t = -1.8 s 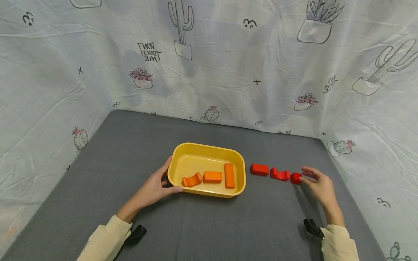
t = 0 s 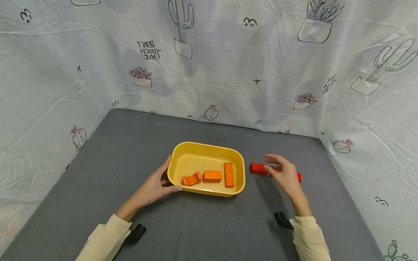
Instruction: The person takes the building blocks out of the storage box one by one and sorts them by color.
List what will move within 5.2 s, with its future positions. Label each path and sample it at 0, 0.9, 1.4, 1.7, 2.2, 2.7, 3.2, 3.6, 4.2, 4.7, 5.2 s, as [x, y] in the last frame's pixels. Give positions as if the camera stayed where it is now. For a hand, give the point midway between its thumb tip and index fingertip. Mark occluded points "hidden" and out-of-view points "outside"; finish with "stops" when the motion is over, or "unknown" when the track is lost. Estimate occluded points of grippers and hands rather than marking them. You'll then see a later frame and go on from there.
long orange rectangular block: [229, 175] [229, 175] [229, 175] [229, 175] [228, 173] [228, 173] [228, 172] [226, 172] [223, 169] [222, 169] [226, 164]
right hand: [264, 163] [243, 164] [236, 167] [230, 168] [225, 172] [224, 173] [225, 181] [221, 173] [223, 172] [223, 172] [226, 173]

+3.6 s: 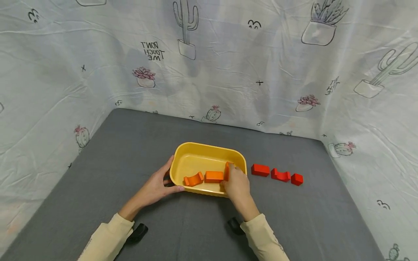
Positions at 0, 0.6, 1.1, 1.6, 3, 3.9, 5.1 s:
long orange rectangular block: [228, 173] [225, 170] [224, 170] [229, 165] [267, 176] [261, 186] [262, 186]
right hand: [224, 174] [225, 173] [225, 173] [228, 174] [272, 184] [266, 190] [264, 187]

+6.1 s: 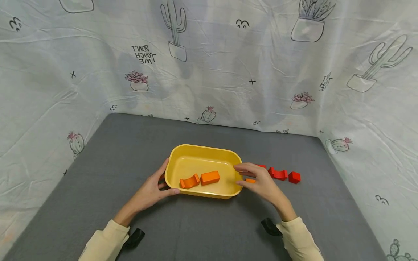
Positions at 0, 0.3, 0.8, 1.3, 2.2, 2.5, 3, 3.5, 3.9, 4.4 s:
short orange rectangular block: [210, 178] [210, 178] [210, 178] [210, 178] [213, 178] [217, 175] [225, 173] [236, 171] [254, 172] [271, 180]
right hand: [233, 178] [223, 178] [211, 178] [209, 178] [213, 180] [216, 178] [225, 177] [238, 175] [255, 176] [273, 185]

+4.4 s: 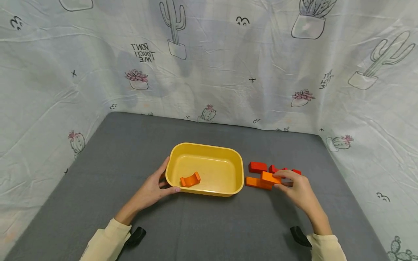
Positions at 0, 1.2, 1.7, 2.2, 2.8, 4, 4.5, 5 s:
short orange rectangular block: [271, 178] [284, 185] stops
right hand: [273, 183] [286, 187] [285, 187] [288, 184] [279, 176] [243, 174] [225, 173] [209, 173]

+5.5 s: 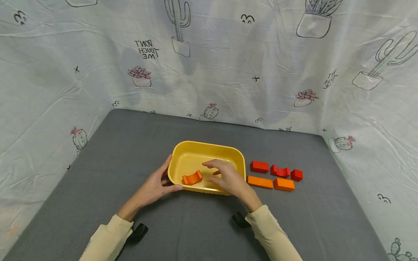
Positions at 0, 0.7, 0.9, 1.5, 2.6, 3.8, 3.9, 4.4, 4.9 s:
orange arch block: [193, 179] [193, 179] [192, 178] [195, 178] [222, 167] [260, 166] [263, 167] [277, 174] [294, 176]
right hand: [203, 174] [194, 177] [193, 177] [197, 177] [224, 168] [263, 169] [267, 170] [282, 178] [298, 180]

